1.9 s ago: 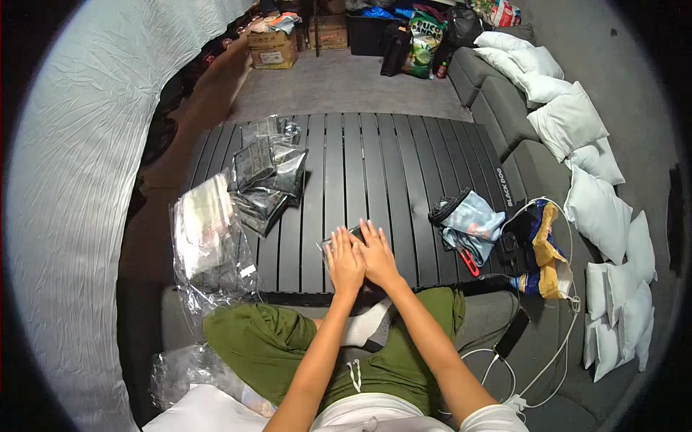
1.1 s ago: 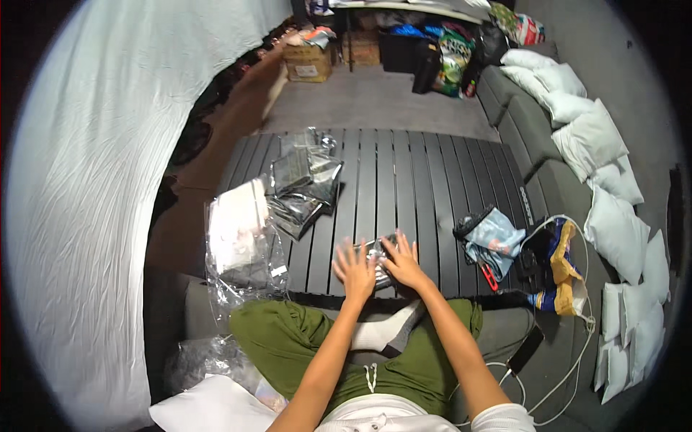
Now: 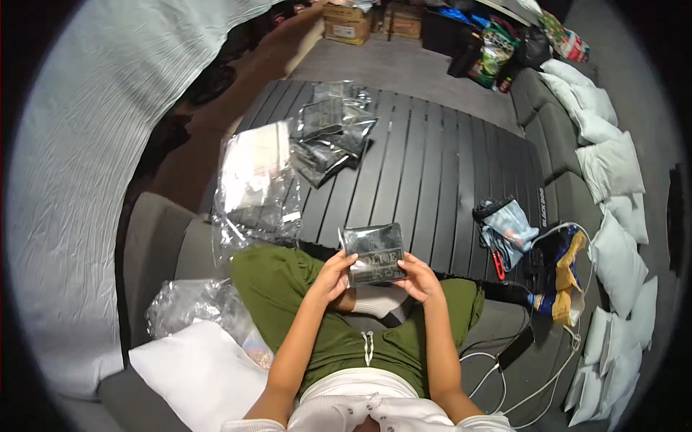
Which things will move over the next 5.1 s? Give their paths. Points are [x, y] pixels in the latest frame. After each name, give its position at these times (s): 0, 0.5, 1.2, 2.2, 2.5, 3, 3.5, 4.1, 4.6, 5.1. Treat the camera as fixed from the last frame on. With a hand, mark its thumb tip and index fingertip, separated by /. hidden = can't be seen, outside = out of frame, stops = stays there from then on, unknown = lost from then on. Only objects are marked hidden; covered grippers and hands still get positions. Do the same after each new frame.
dark garment in clear plastic packet: [373, 255] [332, 88] [315, 120] stops
blue tie-dye underwear with black waistband: [506, 228] [506, 228] [506, 228] [506, 228] [512, 230] [523, 229] [552, 181] [581, 158] [538, 287] [419, 342]
red-handled thread snips: [498, 264] [498, 264] [498, 264] [498, 264] [498, 264] [500, 269] [508, 282] [545, 247] [573, 362] [471, 326]
left hand: [355, 256]/[360, 249] [301, 83]/[306, 78] [325, 153]/[301, 135] [389, 215]/[389, 198] [490, 216]/[486, 208] [521, 201]/[521, 189] [582, 140]/[583, 137] [621, 87]/[624, 82] [564, 208]/[590, 188] [397, 324]/[411, 312]
right hand: [401, 261]/[395, 253] [360, 89]/[356, 87] [414, 191]/[428, 182] [472, 242]/[481, 233] [475, 260]/[485, 251] [489, 276]/[500, 269] [497, 283]/[503, 279] [535, 233]/[547, 234] [537, 317]/[547, 341] [450, 328]/[464, 334]

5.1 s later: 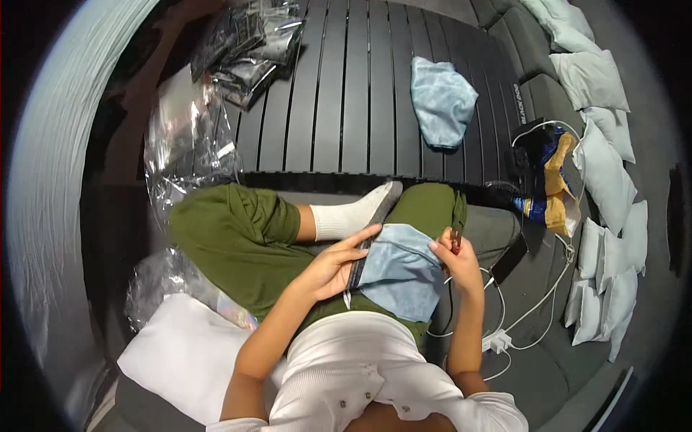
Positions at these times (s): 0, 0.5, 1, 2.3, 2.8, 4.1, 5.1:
blue tie-dye underwear with black waistband: [398, 267] [397, 260] [386, 253] [386, 264] [388, 265] [383, 261] [395, 274]
red-handled thread snips: [456, 241] [467, 228] [445, 230] [417, 228] [422, 228] [427, 223] [433, 225]
left hand: [365, 250]/[380, 231] [360, 265]/[365, 199] [339, 253]/[346, 215] [393, 231]/[391, 225] [399, 233]/[397, 224] [378, 205]/[376, 203] [393, 238]/[402, 243]
right hand: [432, 245]/[450, 251] [439, 228]/[454, 239] [433, 225]/[439, 216] [410, 233]/[416, 225] [412, 233]/[421, 229] [410, 227]/[413, 217] [414, 228]/[412, 234]

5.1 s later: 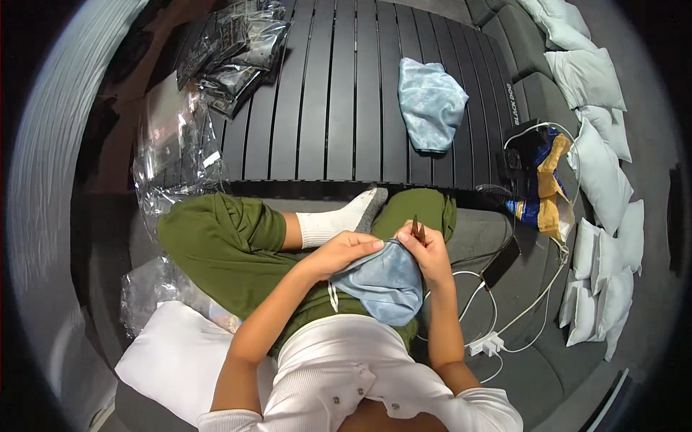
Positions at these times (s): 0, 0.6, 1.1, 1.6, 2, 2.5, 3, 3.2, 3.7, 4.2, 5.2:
blue tie-dye underwear with black waistband: [382, 280] [378, 288] [374, 285] [374, 290] [376, 292] [375, 294] [378, 293] [374, 298] [371, 304] stops
red-handled thread snips: [418, 232] [405, 256] [409, 246] [409, 244] [406, 249] [408, 249] [419, 273] [398, 287] [391, 289] stops
left hand: [378, 244]/[389, 248] [366, 255]/[376, 257] [369, 255]/[379, 258] [371, 257]/[355, 262] [374, 272]/[375, 267] [367, 276]/[373, 268] [363, 285]/[374, 265] [364, 291]/[374, 269] [365, 297]/[379, 275] [368, 297]/[382, 275] [370, 296]/[386, 271]
right hand: [400, 233]/[399, 239] [380, 259]/[385, 247] [390, 243]/[387, 247] [384, 244]/[381, 246] [381, 251]/[379, 256] [384, 250]/[380, 256] [413, 285]/[408, 270] [402, 301]/[400, 288] [390, 298]/[392, 294] stops

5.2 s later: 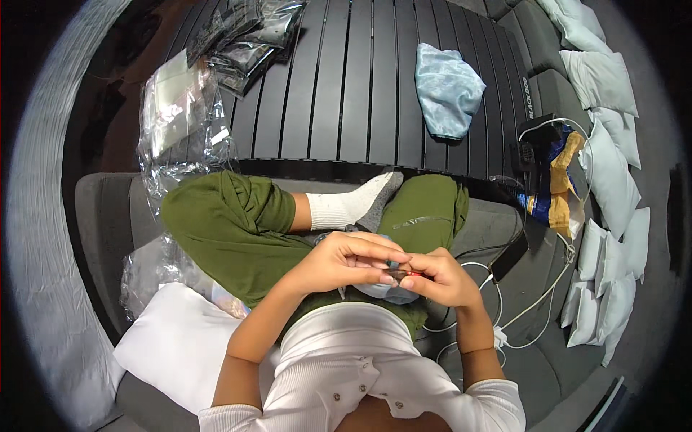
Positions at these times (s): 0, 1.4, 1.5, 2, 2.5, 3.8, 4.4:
blue tie-dye underwear with black waistband: [383, 289] [399, 233] [389, 237] [355, 230] [361, 242] [364, 223] [362, 214]
red-handled thread snips: [405, 274] [506, 237] [493, 251] [434, 235] [434, 247] [399, 245] [390, 240]
left hand: [382, 282]/[400, 256] [339, 212]/[345, 207] [325, 211]/[338, 203] [301, 243]/[349, 208] [317, 199]/[363, 212] [334, 210]/[352, 218] [344, 226]/[359, 231]
right hand: [402, 284]/[408, 280] [465, 235]/[487, 238] [459, 254]/[483, 251] [396, 236]/[432, 231] [395, 248]/[428, 245] [372, 253]/[392, 220] [365, 255]/[396, 233]

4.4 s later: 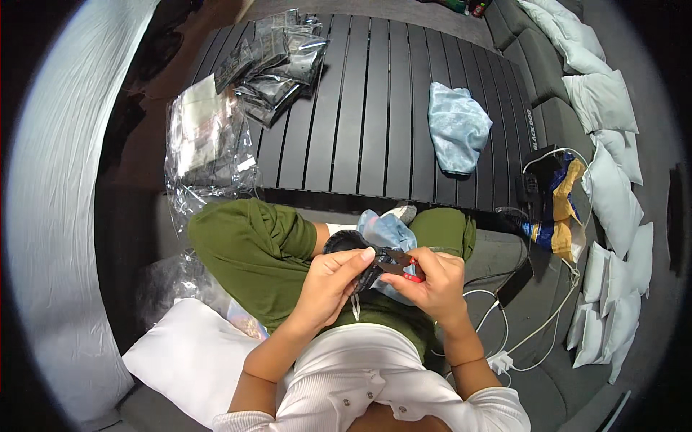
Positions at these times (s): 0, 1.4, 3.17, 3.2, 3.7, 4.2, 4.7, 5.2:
blue tie-dye underwear with black waistband: [383, 243] [384, 243] [380, 243] [380, 243] [381, 248] [380, 243] [386, 258] [389, 259]
red-handled thread snips: [405, 267] [408, 269] [406, 271] [406, 272] [413, 275] [405, 273] [434, 279] [448, 267]
right hand: [383, 280]/[411, 260] [389, 279]/[416, 267] [384, 280]/[413, 270] [383, 280]/[413, 270] [392, 281]/[418, 269] [384, 283]/[413, 270] [399, 270]/[414, 259] [421, 251]/[428, 248]

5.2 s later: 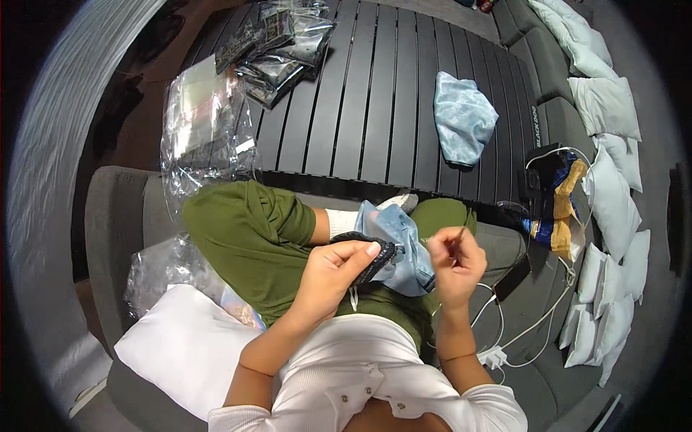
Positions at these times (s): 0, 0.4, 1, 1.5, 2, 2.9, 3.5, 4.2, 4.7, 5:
blue tie-dye underwear with black waistband: [394, 248] [392, 248] [386, 236] [394, 249] [387, 237] [385, 237] [393, 247] [393, 247] [389, 241] [384, 236]
red-handled thread snips: [454, 259] [455, 251] [419, 273] [479, 236] [430, 268] [427, 272] [448, 260] [438, 262] [426, 269] [413, 271]
left hand: [373, 246]/[383, 252] [372, 244]/[382, 253] [368, 241]/[382, 249] [375, 243]/[387, 250] [376, 248]/[388, 253] [384, 259]/[382, 257] [388, 267]/[378, 263] [381, 263]/[377, 250] [378, 274]/[385, 246] [377, 275]/[387, 247]
right hand: [426, 241]/[434, 238] [429, 226]/[436, 225] [398, 249]/[404, 246] [449, 222]/[450, 225] [400, 257]/[405, 247] [408, 256]/[414, 257] [425, 246]/[432, 248] [415, 264]/[418, 247] [411, 278]/[422, 255] [400, 281]/[419, 265]

